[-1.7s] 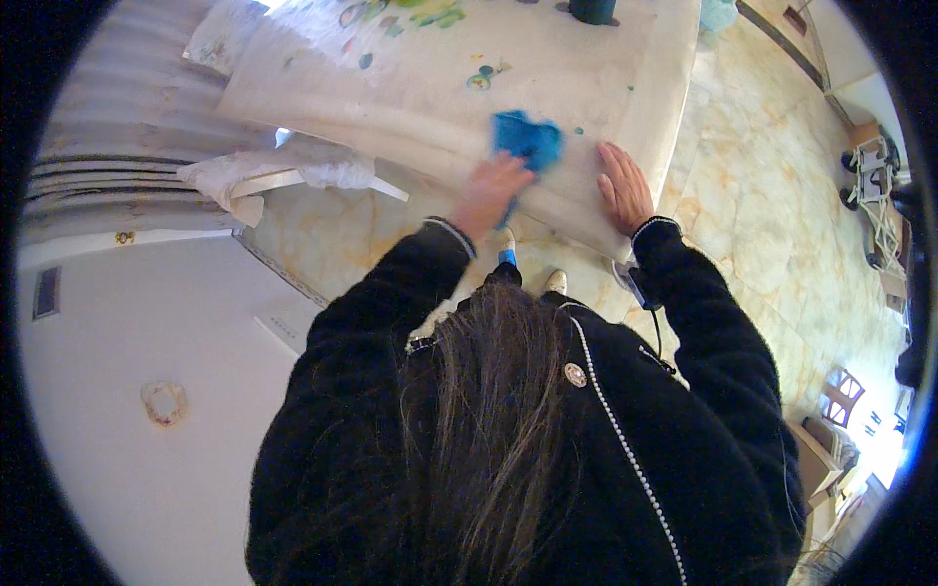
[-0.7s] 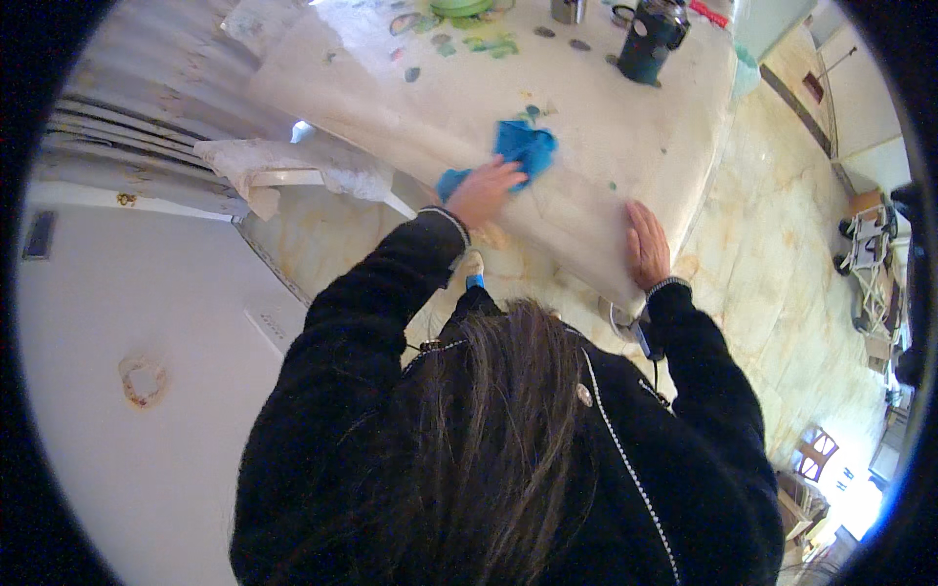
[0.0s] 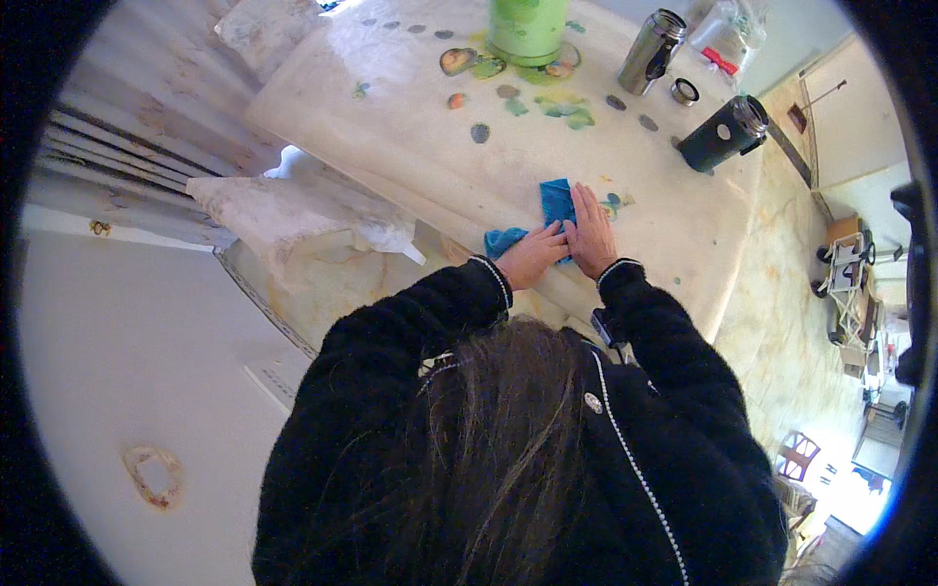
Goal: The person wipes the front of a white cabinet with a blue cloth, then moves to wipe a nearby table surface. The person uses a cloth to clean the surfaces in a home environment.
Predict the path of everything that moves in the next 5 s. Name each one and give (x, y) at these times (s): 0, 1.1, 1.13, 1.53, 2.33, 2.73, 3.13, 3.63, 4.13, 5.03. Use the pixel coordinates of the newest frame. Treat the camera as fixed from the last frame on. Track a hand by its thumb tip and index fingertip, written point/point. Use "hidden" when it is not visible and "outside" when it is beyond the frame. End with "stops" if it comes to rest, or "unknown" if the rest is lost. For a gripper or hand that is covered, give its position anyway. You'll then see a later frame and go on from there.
blue cloth: (550, 212) (409, 65) (411, 66) (639, 198) (665, 220) (507, 97) (697, 234) (578, 181) (451, 149) (471, 167)
left hand: (547, 253)/(568, 243) (431, 99)/(435, 81) (427, 97)/(431, 77) (609, 218)/(629, 223) (632, 232)/(654, 236) (516, 131)/(526, 115) (666, 238)/(681, 249) (569, 233)/(583, 217) (452, 189)/(461, 167) (493, 212)/(500, 193)
right hand: (569, 225)/(576, 192) (568, 241)/(573, 205) (568, 242)/(573, 205) (565, 244)/(572, 211) (632, 276)/(640, 245) (629, 278)/(640, 247) (631, 278)/(638, 249) (636, 276)/(639, 248) stops

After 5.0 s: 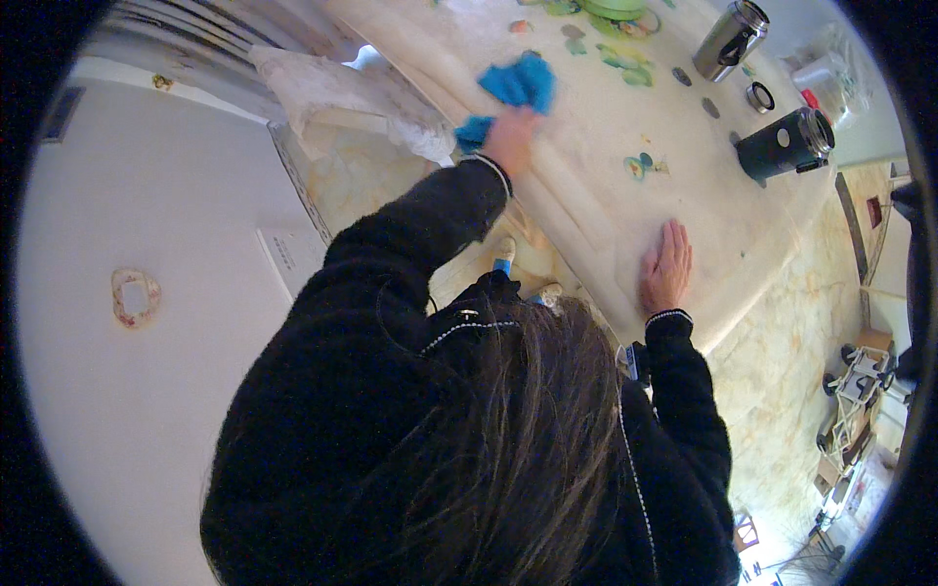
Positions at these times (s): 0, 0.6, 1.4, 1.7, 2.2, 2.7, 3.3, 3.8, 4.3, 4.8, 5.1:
blue cloth: (516, 89) (530, 114) (578, 153) (527, 95) (588, 146) (511, 17) (508, 27) (607, 141) (494, 30) (516, 54) (543, 69)
left hand: (525, 139)/(538, 122) (507, 151)/(526, 136) (545, 196)/(568, 190) (506, 117)/(521, 113) (549, 178)/(572, 175) (499, 48)/(512, 35) (486, 55)/(500, 44) (564, 168)/(589, 168) (494, 70)/(507, 58) (489, 86)/(508, 75) (524, 109)/(545, 101)
right hand: (656, 251)/(669, 224) (656, 250)/(671, 221) (636, 234)/(651, 210) (599, 189)/(618, 170) (599, 191)/(614, 169) (592, 198)/(608, 170) (590, 198)/(607, 170) (598, 196)/(615, 171) (601, 202)/(616, 174) (595, 198)/(610, 171) (585, 157)/(602, 132)

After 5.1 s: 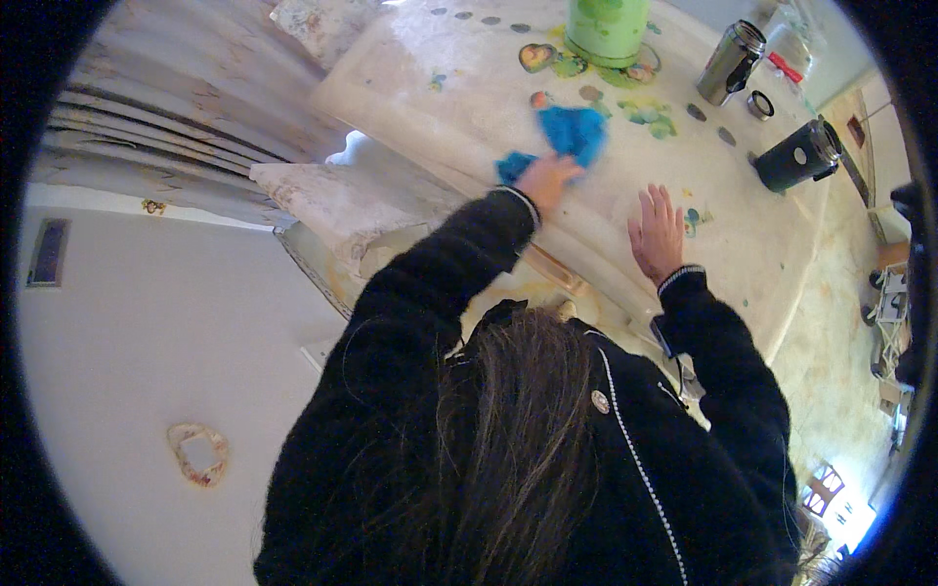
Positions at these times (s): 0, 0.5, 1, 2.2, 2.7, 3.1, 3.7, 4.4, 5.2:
blue cloth: (569, 138) (436, 85) (575, 106) (386, 42) (393, 32) (418, 41) (459, 81) (660, 203) (660, 207)
left hand: (561, 185)/(578, 171) (435, 120)/(439, 102) (545, 135)/(565, 127) (407, 61)/(406, 52) (401, 56)/(402, 44) (434, 66)/(437, 54) (444, 119)/(458, 101) (614, 212)/(641, 207) (615, 212)/(639, 211)
right hand: (636, 224)/(646, 195) (613, 169)/(624, 142) (621, 174)/(630, 149) (619, 181)/(629, 156) (622, 182)/(629, 153) (620, 181)/(627, 150) (686, 257)/(701, 235) (713, 299)/(728, 282) (714, 297)/(729, 279)

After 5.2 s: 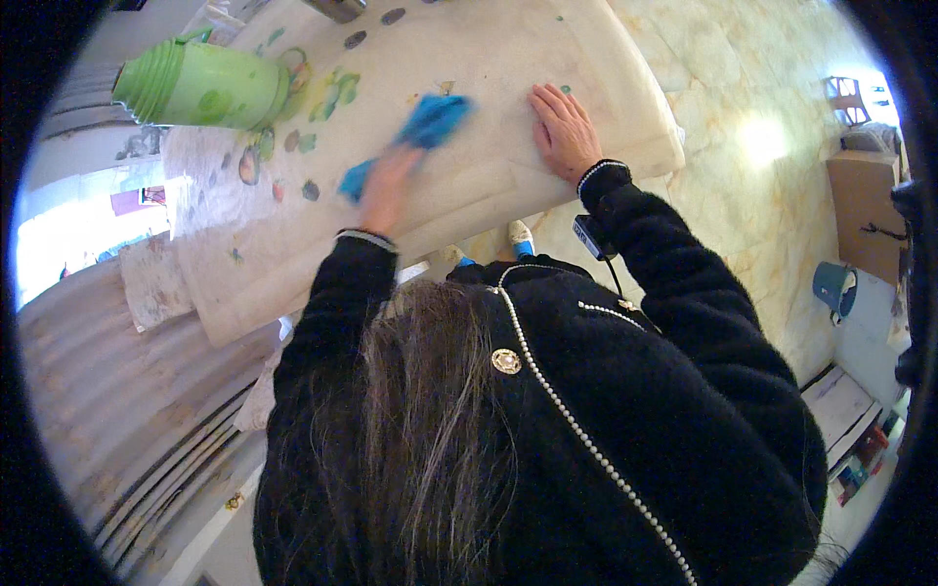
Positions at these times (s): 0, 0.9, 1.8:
blue cloth: (425, 127) (437, 115) (524, 144)
left hand: (404, 178)/(416, 153) (358, 219)/(346, 195) (368, 221)/(351, 197)
right hand: (542, 122)/(533, 95) (394, 184)/(404, 126) (524, 204)/(507, 163)

